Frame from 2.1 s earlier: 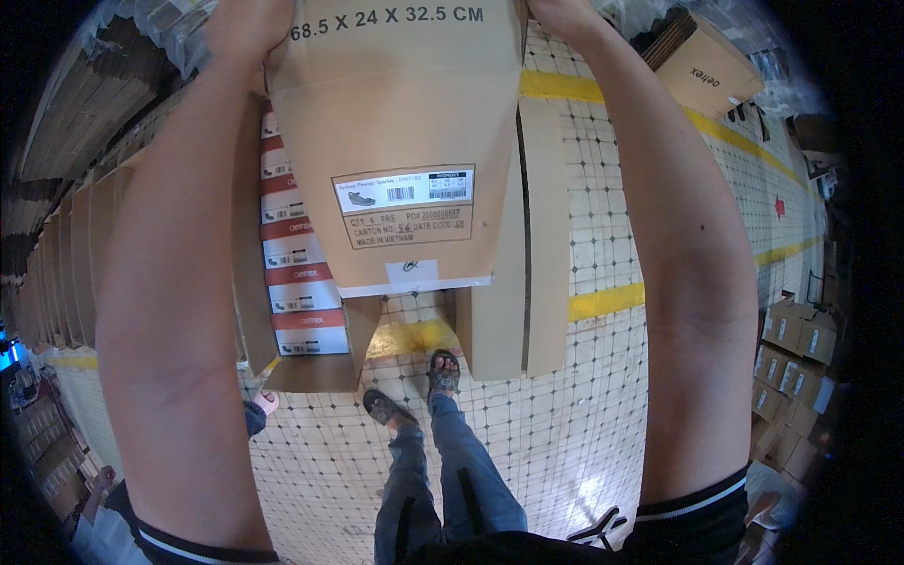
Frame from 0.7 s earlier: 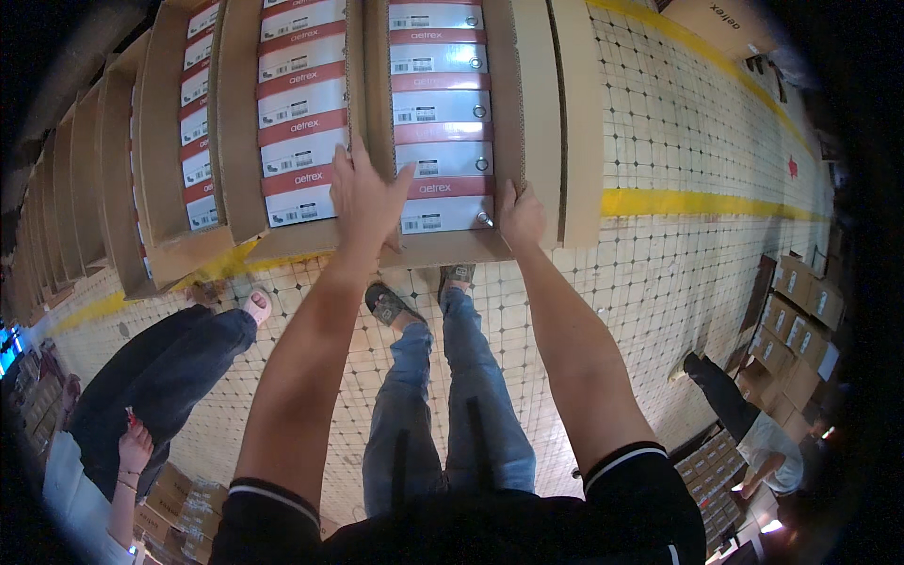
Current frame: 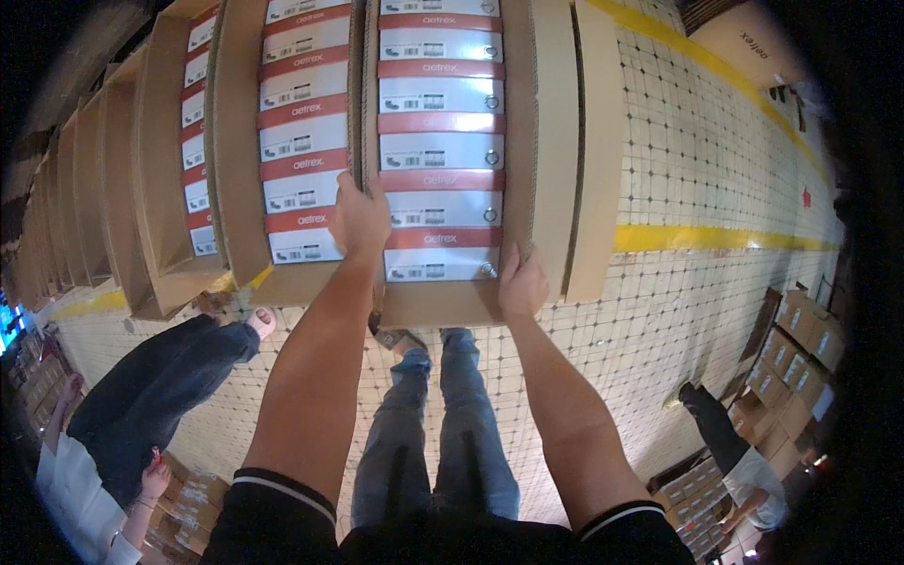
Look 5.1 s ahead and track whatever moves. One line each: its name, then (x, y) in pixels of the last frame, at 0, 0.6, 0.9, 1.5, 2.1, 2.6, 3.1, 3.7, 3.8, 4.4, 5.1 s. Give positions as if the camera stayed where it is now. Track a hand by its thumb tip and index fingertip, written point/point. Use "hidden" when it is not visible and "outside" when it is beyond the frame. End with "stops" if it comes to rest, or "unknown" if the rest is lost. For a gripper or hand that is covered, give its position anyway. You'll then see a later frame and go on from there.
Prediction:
cardboard carton of shoe boxes: (441, 148) (441, 151) (442, 154) (441, 136) (441, 115) (441, 117) (454, 142) stops
cardboard carton of shoe boxes: (576, 148) (576, 148) (576, 148) (576, 148) (576, 148) (576, 148) (555, 151) (542, 155) (543, 148) (571, 80) (575, 82)
left hand: (374, 175)/(354, 182) (368, 181)/(344, 188) (365, 181)/(344, 190) (371, 188)/(347, 196) (372, 195)/(347, 201) (374, 194)/(350, 195) (479, 286)/(458, 254) (521, 320)/(501, 293) (520, 313)/(505, 291) unknown
right hand: (513, 249)/(524, 244) (512, 256)/(525, 250) (511, 258)/(523, 250) (512, 260)/(526, 254) (511, 267)/(526, 260) (510, 265)/(522, 261) (550, 296)/(580, 276) (594, 315)/(601, 296) (611, 312)/(614, 298) unknown

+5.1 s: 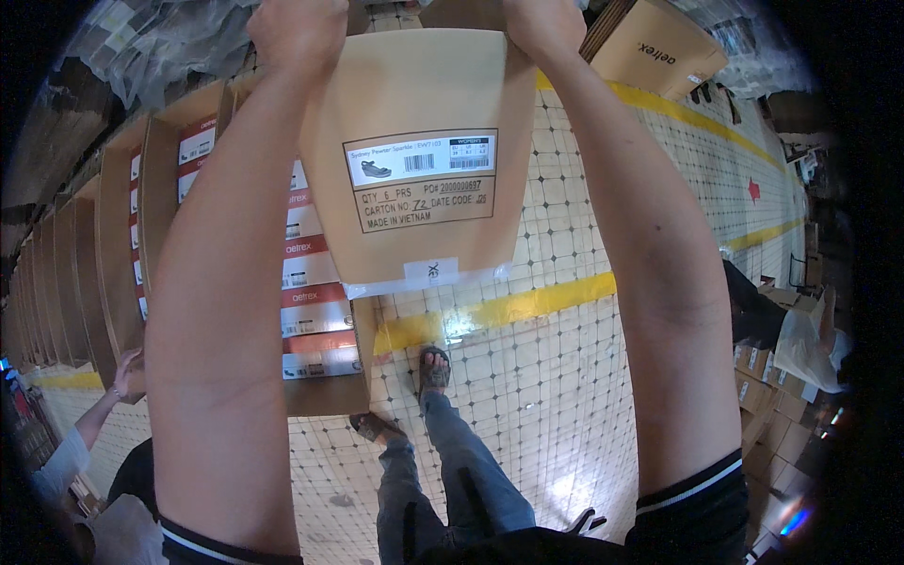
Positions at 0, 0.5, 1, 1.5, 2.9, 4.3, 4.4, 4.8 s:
cardboard carton of shoe boxes: (420, 167) (429, 222) (419, 272) (416, 281) (418, 281) (419, 232) (419, 225) (405, 216)
left hand: outside (369, 219)/(355, 185) (423, 321)/(377, 289) (394, 313)/(363, 281) (374, 318)/(358, 288) (375, 329)/(360, 303) (375, 330)/(360, 307) (378, 336)/(367, 315)
right hand: outside (520, 200)/(537, 203) (428, 349)/(430, 330) (425, 370)/(441, 355) (480, 333)/(489, 330) (479, 341)/(493, 329) (473, 319)/(490, 300) (450, 117)/(434, 123)

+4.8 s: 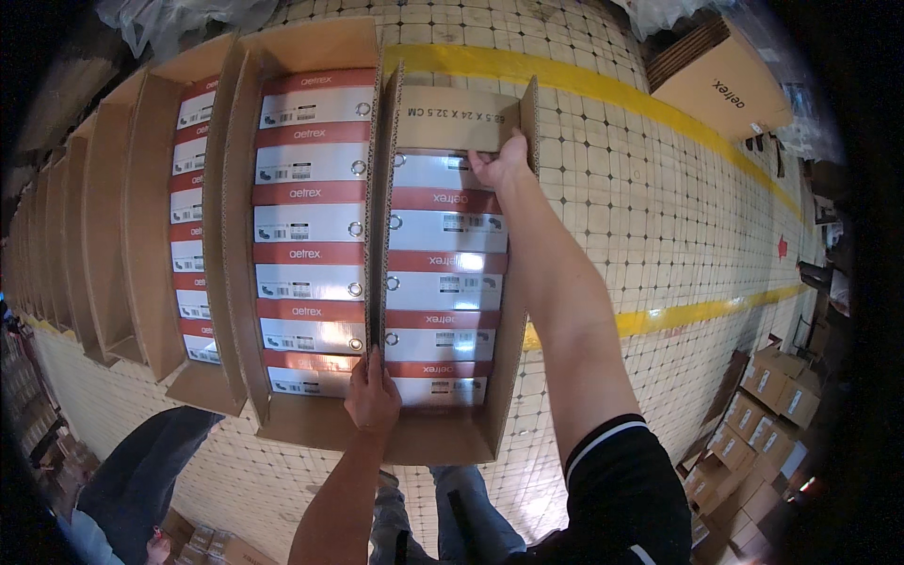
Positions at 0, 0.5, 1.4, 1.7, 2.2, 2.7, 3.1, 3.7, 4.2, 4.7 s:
cardboard carton of shoe boxes: (445, 266) (445, 270) (393, 488) (393, 488) (393, 488) hidden hidden hidden hidden hidden
left hand: (384, 372)/(374, 347) (385, 374)/(372, 348) (374, 553)/(366, 543) outside (328, 564)/(329, 560) (295, 554)/(299, 553) (206, 543)/(210, 543) (178, 513)/(185, 511) (109, 476)/(111, 474) (98, 457)/(101, 455)
right hand: (510, 121)/(490, 124) (560, 12)/(528, 20) (448, 528)/(455, 513) (422, 486)/(432, 476) (305, 506)/(309, 499) (201, 509)/(203, 498) (208, 483)/(212, 477) (104, 473)/(106, 468) (122, 440)/(125, 437) (57, 398)/(60, 395)

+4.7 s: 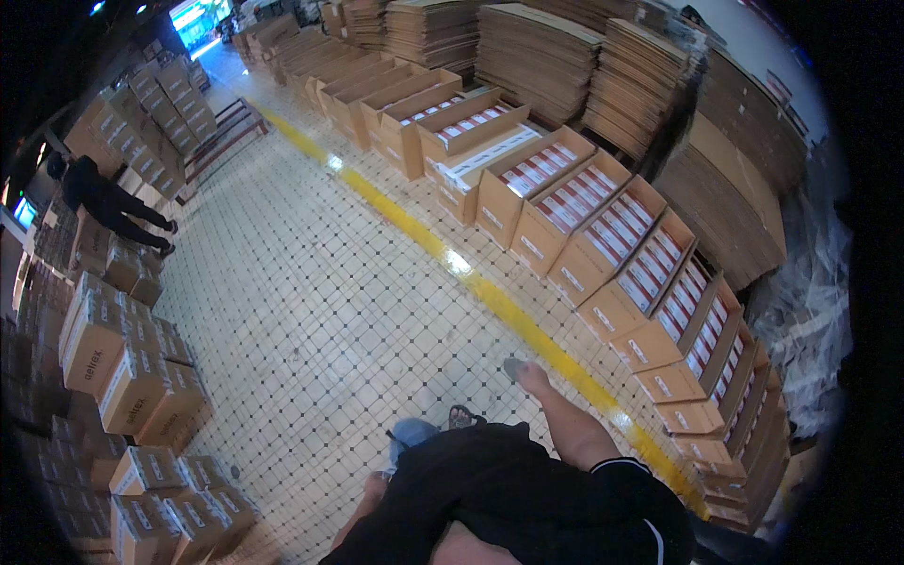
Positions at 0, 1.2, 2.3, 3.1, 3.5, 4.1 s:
left hand: (387, 472)/(383, 470) (321, 274)/(319, 281) (276, 164)/(274, 166) (253, 122)/(251, 127) (249, 100)/(250, 103) (243, 96)/(242, 100)
right hand: (515, 371)/(517, 375) (408, 205)/(415, 213) (358, 133)/(362, 136) (317, 94)/(319, 96) (299, 80)/(301, 81) (283, 68)/(286, 69)

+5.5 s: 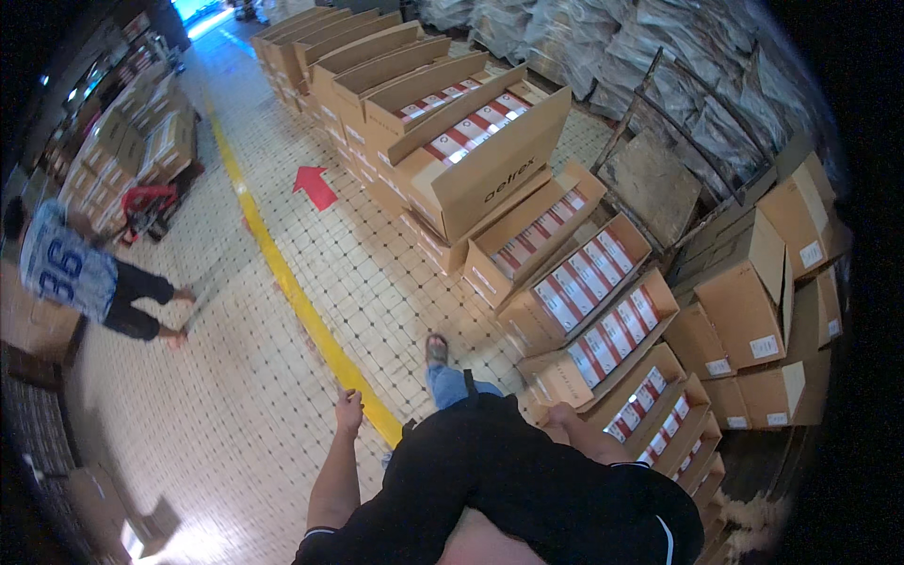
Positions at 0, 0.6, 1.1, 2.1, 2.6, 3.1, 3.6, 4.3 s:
cardboard carton of shoe boxes: (480, 144) (480, 144) (495, 157) (483, 150) (480, 128) (487, 129) (485, 130) (472, 136)
left hand: (358, 395)/(355, 393) (320, 277)/(320, 279) (334, 190)/(337, 190) (388, 177)/(384, 175) (431, 86)/(421, 89) (468, 45)/(461, 48) (467, 48)/(459, 51) (390, 140)/(384, 138)
right hand: (541, 417)/(548, 419) (409, 207)/(420, 204) (435, 188)/(457, 186) (433, 215)/(444, 217) (492, 114)/(505, 130) (535, 65)/(545, 88) (531, 64)/(543, 89) (444, 166)/(457, 180)

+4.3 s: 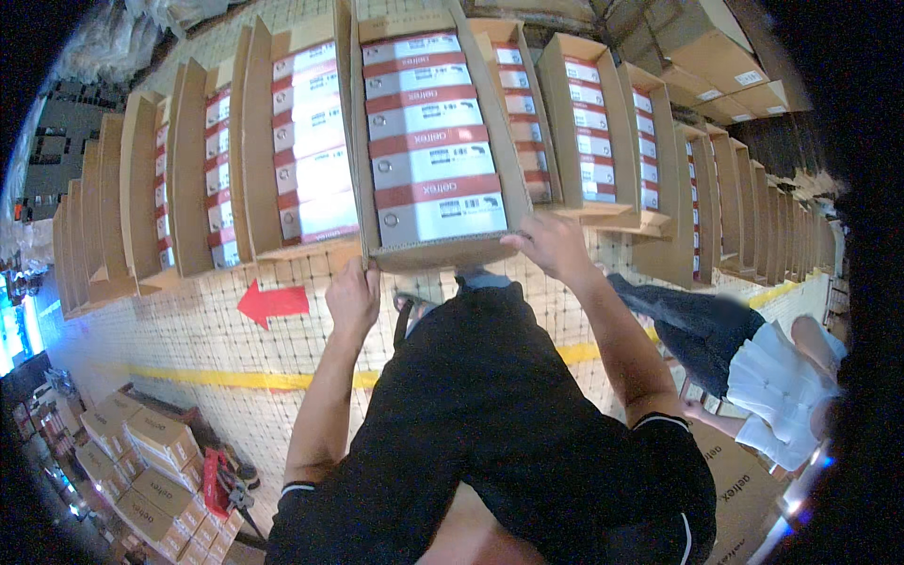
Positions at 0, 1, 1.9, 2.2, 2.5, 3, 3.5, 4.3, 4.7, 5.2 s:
cardboard carton of shoe boxes: (429, 141) (430, 169) (427, 170) (424, 159) (424, 160) (424, 153) (424, 140) (429, 135) (417, 119) (423, 136)
left hand: (374, 270)/(362, 273) (413, 294)/(391, 263) (417, 307)/(385, 252) (410, 294)/(383, 234) (413, 294)/(383, 236) (414, 297)/(383, 239) (415, 292)/(383, 248) (410, 302)/(393, 264) (412, 300)/(393, 261) (334, 283)/(320, 272)
right hand: (504, 246)/(524, 237) (505, 270)/(504, 241) (506, 286)/(503, 241) (500, 272)/(496, 227) (501, 272)/(496, 228) (499, 278)/(493, 229) (453, 169)/(456, 156) outside (391, 61)/(387, 78) (386, 248)/(388, 243)

